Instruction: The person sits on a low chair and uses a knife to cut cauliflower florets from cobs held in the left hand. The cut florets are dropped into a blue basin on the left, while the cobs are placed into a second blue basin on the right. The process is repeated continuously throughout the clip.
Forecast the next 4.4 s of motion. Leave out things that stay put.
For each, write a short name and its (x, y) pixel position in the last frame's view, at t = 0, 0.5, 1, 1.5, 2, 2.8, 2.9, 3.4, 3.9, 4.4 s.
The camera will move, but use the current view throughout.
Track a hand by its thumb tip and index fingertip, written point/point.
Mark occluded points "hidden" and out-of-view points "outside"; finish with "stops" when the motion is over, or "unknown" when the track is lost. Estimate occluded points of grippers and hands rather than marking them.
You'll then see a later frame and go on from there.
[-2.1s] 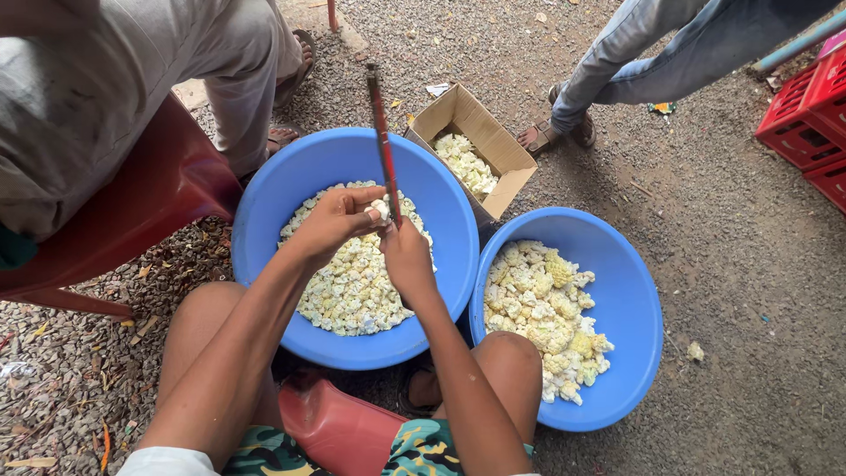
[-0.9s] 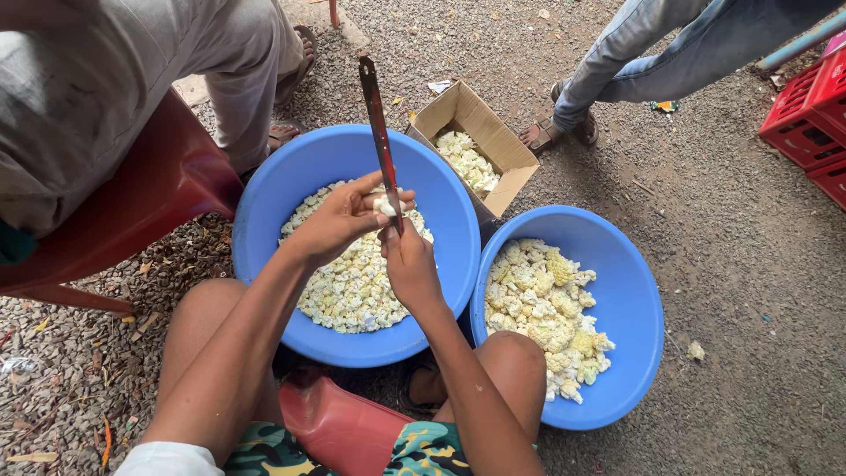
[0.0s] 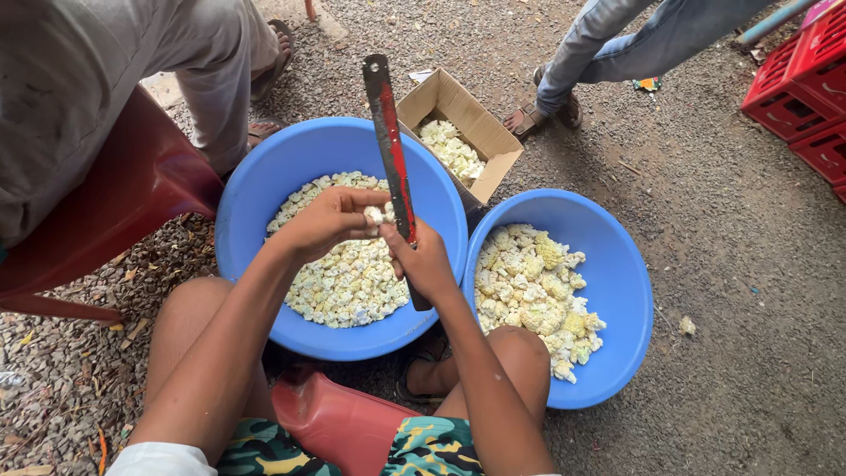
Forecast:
long red and black knife: (398, 182) (375, 185) (367, 188) (378, 186) (435, 163) (561, 186) (604, 195) (677, 316) (644, 293) (525, 178)
cluster of cauliflower florets: hidden hidden hidden hidden hidden hidden hidden hidden (508, 261) (476, 188)
left hand: (371, 225)/(392, 200) (372, 230)/(397, 208) (369, 230)/(389, 199) (367, 225)/(395, 195) (366, 214)/(390, 187) (405, 242)/(415, 243) (408, 200)/(418, 190) (489, 252)/(486, 249) (495, 276)/(515, 263) (482, 202)/(483, 169)
right hand: (384, 226)/(384, 231) (363, 226)/(379, 242) (363, 222)/(367, 246) (395, 212)/(381, 246) (449, 204)/(415, 214) (565, 217)/(523, 217) (596, 226)/(552, 222) (659, 331)/(625, 326) (614, 311)/(605, 315) (485, 224)/(507, 206)

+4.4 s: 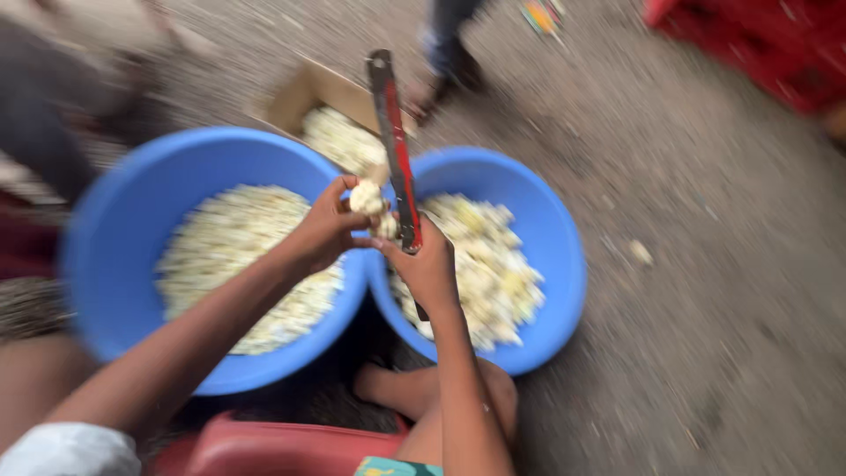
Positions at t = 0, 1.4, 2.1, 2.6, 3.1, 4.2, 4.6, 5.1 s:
long red and black knife: (403, 185) (267, 247) (295, 240) (396, 125) (277, 193) (258, 242) (279, 216) (235, 232)
cluster of cauliflower florets: (370, 205) (255, 268) (275, 257) (259, 246) (254, 254) (248, 239) (249, 241) (240, 247)
left hand: (373, 218)/(370, 185) (263, 283)/(271, 267) (290, 266)/(289, 240) (257, 254)/(264, 227) (263, 259)/(252, 225) (249, 240)/(253, 232) (240, 244)/(250, 229) (242, 248)/(258, 231)
right hand: (374, 240)/(395, 216) (267, 264)/(293, 305) (307, 246)/(306, 290) (367, 157)/(386, 155) (267, 255)/(268, 231) (262, 256)/(270, 258) (273, 246)/(263, 260) (261, 266)/(269, 266)

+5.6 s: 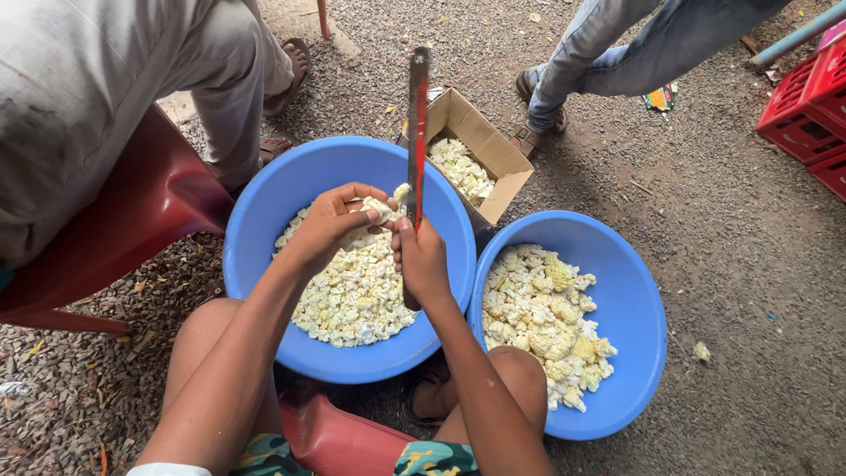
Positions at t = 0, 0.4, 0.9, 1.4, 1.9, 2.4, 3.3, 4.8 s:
long red and black knife: (415, 178) (385, 179) (381, 186) (411, 188) (423, 184) (373, 199) (362, 224) (400, 176)
cluster of cauliflower florets: (375, 212) (370, 211) (372, 215) (369, 213) (365, 215) (341, 214) hidden (369, 209)
left hand: (376, 211)/(384, 198) (382, 215)/(373, 198) (387, 216)/(389, 200) (375, 206)/(388, 192) (379, 208)/(383, 195) (326, 165)/(359, 176) (378, 188)/(372, 211) (376, 211)/(376, 206)
right hand: (403, 218)/(392, 226) (388, 226)/(384, 232) (385, 232)/(387, 227) (405, 227)/(397, 241) (404, 225)/(403, 230) (377, 234)/(370, 244) (373, 226)/(360, 271) (384, 227)/(401, 218)

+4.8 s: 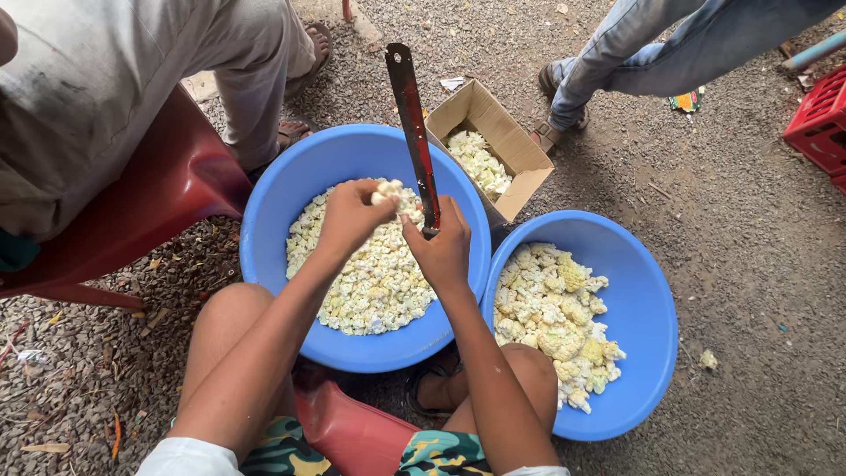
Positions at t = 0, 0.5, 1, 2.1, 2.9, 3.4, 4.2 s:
long red and black knife: (423, 167) (429, 168) (444, 160) (402, 207) (429, 174) (395, 182) (394, 184)
left hand: (395, 201)/(395, 195) (395, 205)/(401, 174) (400, 208)/(402, 190) (398, 202)/(407, 181) (392, 201)/(397, 172) (394, 202)/(394, 164) (383, 206)/(398, 188)
right hand: (404, 218)/(421, 209) (400, 216)/(408, 201) (399, 214)/(420, 204) (411, 221)/(410, 220) (425, 211)/(417, 216) (407, 225)/(402, 223) (401, 225)/(394, 233)

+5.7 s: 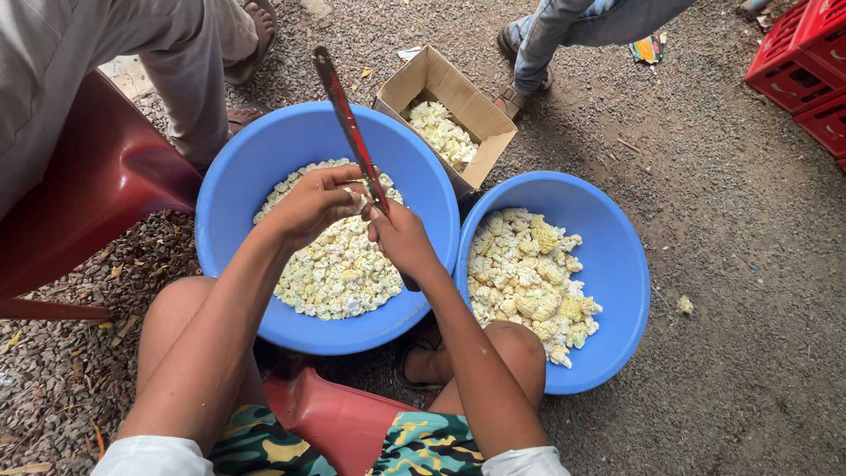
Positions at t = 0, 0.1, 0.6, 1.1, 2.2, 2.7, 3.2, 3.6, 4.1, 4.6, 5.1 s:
long red and black knife: (366, 168) (379, 168) (410, 176) (552, 279) (562, 214) (448, 268) (422, 242) (362, 273) (394, 255) (386, 256) (390, 250)
large cauliflower chunk: hidden hidden hidden hidden (493, 214) (352, 274) (344, 263) (328, 279) (339, 289) stops
left hand: (357, 197)/(375, 171) (353, 188)/(366, 167) (355, 190)/(347, 168) (394, 239)/(404, 228) (475, 219)/(499, 181) (327, 253)/(368, 230) (314, 247)/(366, 215) (301, 257)/(350, 226) (312, 267)/(355, 250) (350, 271)/(368, 276) (356, 267)/(367, 270)
right hand: (372, 210)/(365, 217) (379, 209)/(370, 206) (399, 217)/(400, 221) (532, 296)/(530, 293) (530, 237)/(528, 217) (430, 282)/(431, 279) (412, 288)/(400, 289) (361, 306)/(359, 320) (362, 286)/(369, 267) (373, 270)/(368, 265) (370, 264)/(371, 262)

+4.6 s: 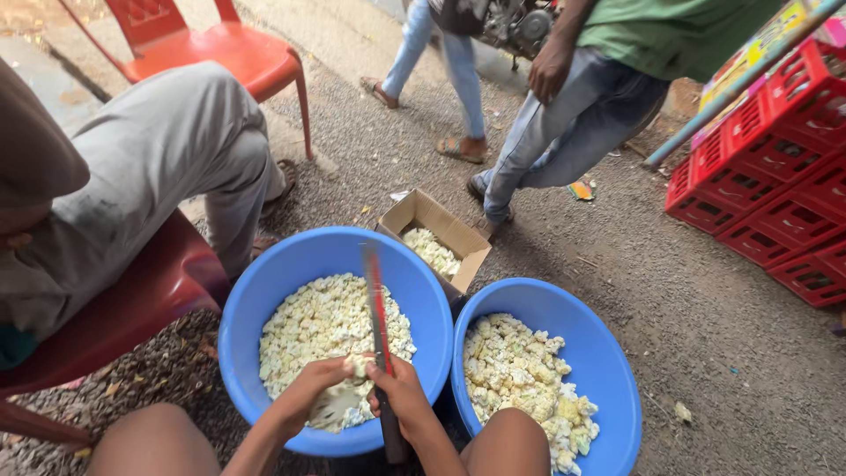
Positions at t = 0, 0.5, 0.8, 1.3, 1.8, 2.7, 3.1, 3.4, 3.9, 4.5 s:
long red and black knife: (382, 352) (385, 347) (380, 354) (374, 347) (350, 358) (380, 344) (382, 325) (372, 331) (351, 362) (357, 345)
large cauliflower chunk: (341, 391) (343, 389) (337, 384) (327, 381) (327, 377) (334, 376) (340, 375) (333, 377) (327, 384) (337, 378)
left hand: (351, 366)/(365, 374) (356, 363)/(364, 368) (352, 360)/(354, 350) (340, 358)/(347, 338) (342, 361)/(342, 344) (343, 359)/(345, 339) (353, 370)/(354, 343) (344, 361)/(343, 344) (341, 368)/(353, 348) (344, 364)/(343, 346)
right hand: (371, 365)/(365, 362) (368, 360)/(368, 360) (369, 368)/(367, 375) (369, 375)/(362, 382) (361, 383)/(360, 379) (366, 356)/(360, 363) (360, 362)/(367, 349) (361, 361)/(365, 356) (361, 384)/(364, 383) (359, 373)/(357, 380)

